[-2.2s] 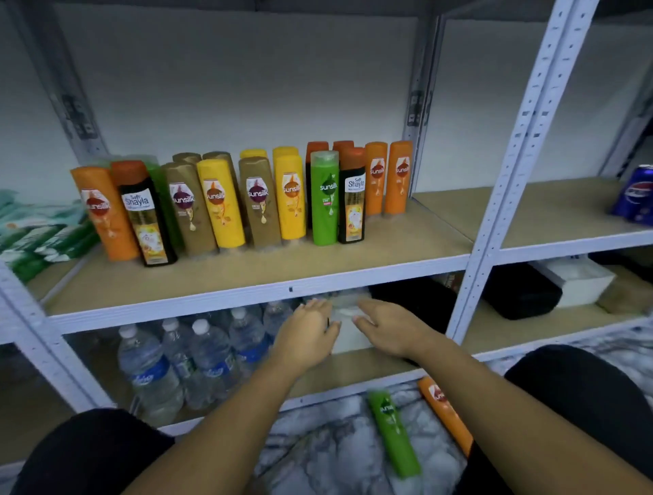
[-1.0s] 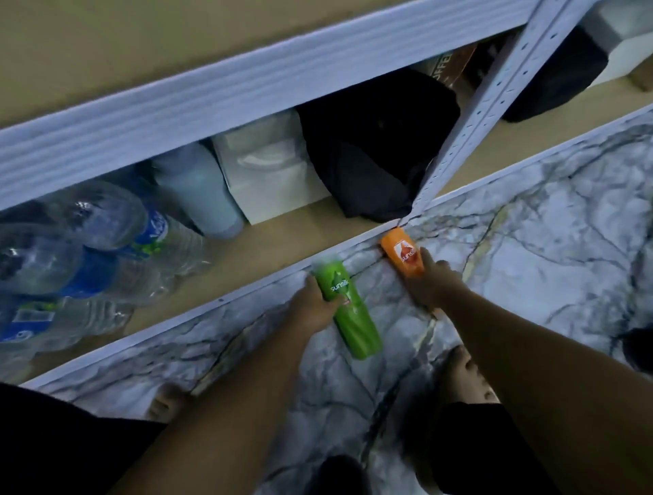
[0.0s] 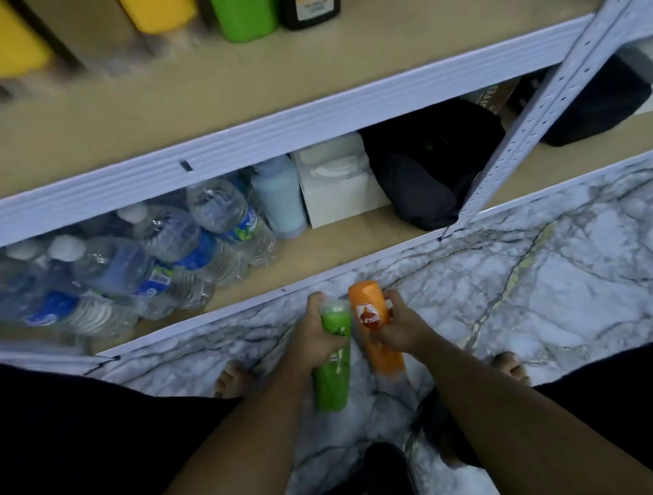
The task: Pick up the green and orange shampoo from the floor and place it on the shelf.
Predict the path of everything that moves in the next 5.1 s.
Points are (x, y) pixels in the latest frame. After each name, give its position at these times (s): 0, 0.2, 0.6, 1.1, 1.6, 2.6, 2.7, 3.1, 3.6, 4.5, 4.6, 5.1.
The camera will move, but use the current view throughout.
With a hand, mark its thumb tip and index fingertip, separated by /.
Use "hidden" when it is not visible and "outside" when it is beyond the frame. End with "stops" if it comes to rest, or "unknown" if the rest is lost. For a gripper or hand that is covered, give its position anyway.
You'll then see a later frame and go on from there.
small green shampoo bottle: (333, 355) (327, 360) (306, 366) (300, 367) (269, 252) outside outside outside outside outside stops
small orange shampoo bottle: (377, 329) (364, 331) (346, 360) (339, 361) (367, 210) outside outside outside outside outside stops
left hand: (348, 345)/(332, 302) (338, 357)/(328, 323) (318, 371)/(308, 346) (311, 365)/(293, 345) (310, 190)/(282, 133) outside outside outside outside (252, 89)/(242, 67) (188, 103)/(179, 73) (127, 115)/(114, 84)
right hand: (375, 338)/(379, 305) (358, 341)/(365, 305) (336, 372)/(341, 336) (342, 356)/(346, 336) (354, 168)/(378, 110) outside (392, 1)/outside outside outside (311, 60)/(338, 41) (257, 81)/(291, 56) (187, 95)/(211, 55)

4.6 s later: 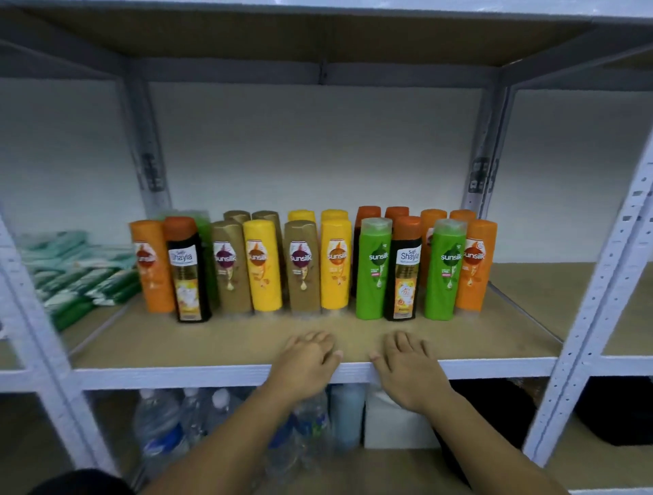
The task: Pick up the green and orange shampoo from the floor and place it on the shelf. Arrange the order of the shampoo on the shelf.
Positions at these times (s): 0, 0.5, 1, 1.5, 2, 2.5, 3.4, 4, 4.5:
left hand: (340, 348)/(336, 331) (314, 347)/(306, 328) (309, 348)/(304, 336) (314, 350)/(303, 355) (263, 159)/(252, 185) outside outside (171, 1)/(170, 5) outside
right hand: (377, 352)/(388, 335) (340, 345)/(351, 326) (347, 345)/(351, 333) (339, 348)/(349, 337) (336, 156)/(336, 174) outside outside outside outside

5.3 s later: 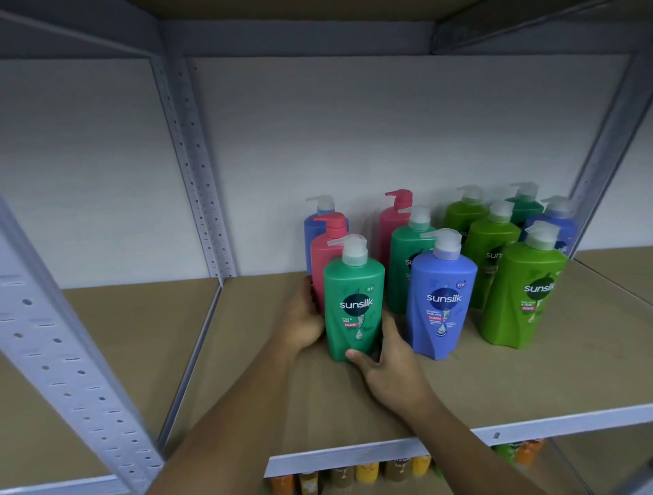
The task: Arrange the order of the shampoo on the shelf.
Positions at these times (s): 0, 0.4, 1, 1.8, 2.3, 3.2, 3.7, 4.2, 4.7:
teal green pump bottle: (353, 304) (335, 304) (276, 299) (256, 305) stops
pink pump bottle: (325, 262) (290, 278) (241, 279) (232, 260) stops
blue pump bottle: (440, 300) (440, 300) (440, 300) (440, 300) (440, 300) (342, 281) (334, 274) (330, 270) (330, 270)
left hand: (337, 305)/(329, 283) (298, 317)/(284, 290) (242, 337)/(233, 310) (268, 400)/(264, 382) (347, 383)/(336, 350) (339, 372)/(318, 358) (340, 372)/(318, 350) (339, 376)/(327, 372) (459, 395)/(447, 363)
right hand: (347, 353)/(369, 310) (330, 355)/(352, 324) (278, 351)/(293, 320) (293, 376)/(296, 342) (429, 365)/(451, 343) (336, 327)/(360, 296) (330, 320)/(353, 295) (376, 368)/(380, 340) (505, 405)/(504, 379)

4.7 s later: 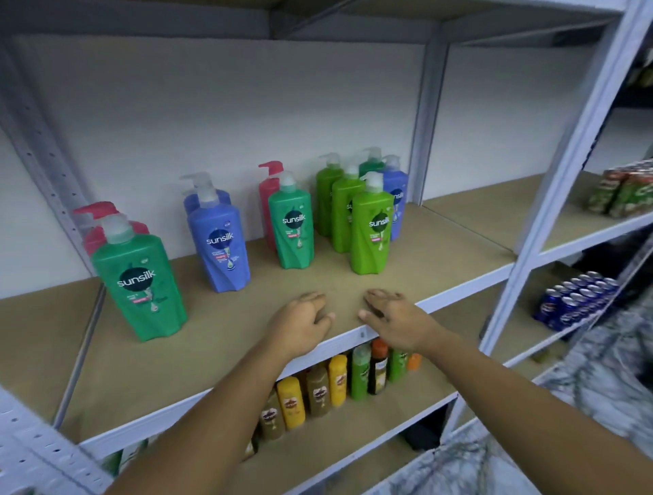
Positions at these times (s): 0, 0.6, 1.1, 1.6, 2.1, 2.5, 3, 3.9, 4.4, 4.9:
blue pump bottle: (394, 199) (394, 199) (396, 193) (416, 208) (411, 247) (327, 260) (237, 262) (226, 266) stops
left hand: (332, 312)/(325, 294) (351, 282)/(336, 271) (353, 276)/(333, 268) (351, 274)/(334, 269) (327, 299)/(315, 284) (284, 319)/(272, 301) (227, 330)/(216, 334) (223, 330)/(218, 333) (240, 337)/(240, 325) (289, 325)/(286, 305)
right hand: (363, 310)/(366, 294) (402, 257)/(410, 250) (383, 231)/(393, 213) (404, 248)/(417, 231) (399, 292)/(415, 271) (322, 306)/(339, 278) (238, 315)/(261, 282) (241, 308)/(248, 289) (268, 297)/(272, 281) (290, 270)/(311, 243)

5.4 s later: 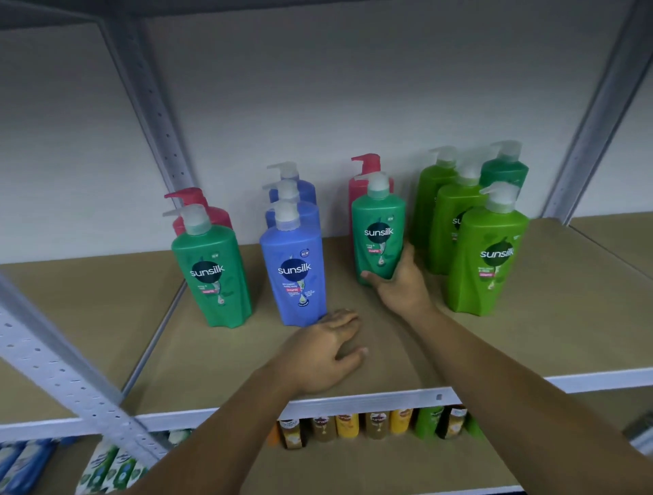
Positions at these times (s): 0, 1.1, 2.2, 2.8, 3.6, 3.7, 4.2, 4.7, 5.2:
teal green pump bottle: (377, 232) (575, 290) (556, 230) stops
left hand: (364, 347)/(359, 312) (430, 321)/(419, 304) (427, 293)/(414, 292) (426, 294)/(413, 298) (303, 390)/(309, 358) (270, 396)/(275, 363) (209, 355)/(195, 343) (211, 346)/(198, 326) (205, 346)/(173, 318)
right hand: (362, 276)/(393, 247) (532, 339)/(573, 320) (539, 272)/(567, 267) (534, 296)/(557, 284) (337, 378)/(343, 348) (303, 385)/(310, 355) (227, 362)/(238, 328) (215, 317)/(240, 278) (198, 321)/(220, 288)

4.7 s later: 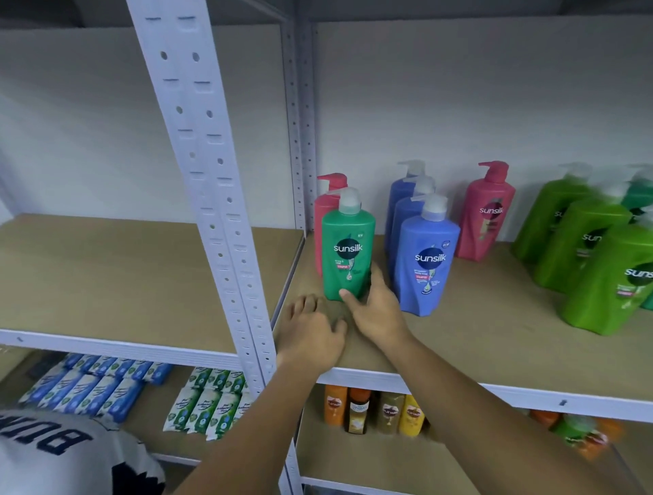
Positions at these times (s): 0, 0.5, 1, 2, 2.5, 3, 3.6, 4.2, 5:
teal green pump bottle: (347, 249) (331, 250) (319, 251) (318, 257) stops
pink pump bottle: (325, 219) (325, 219) (345, 222) (362, 247) (370, 267) (412, 291) (517, 296) (503, 251) (491, 242)
left hand: (340, 315)/(320, 297) (334, 314)/(303, 286) (332, 309)/(291, 279) (334, 311)/(289, 282) (330, 318)/(294, 288) (379, 357)/(377, 342) (488, 348)/(473, 345) (495, 289)/(481, 288) (492, 303)/(476, 281)
right hand: (343, 291)/(365, 261) (328, 292)/(345, 266) (344, 253)/(366, 236) (352, 279)/(376, 262) (365, 303)/(384, 281) (411, 331)/(424, 303) (519, 338)/(541, 305) (515, 283)/(525, 253) (506, 291)/(520, 266)

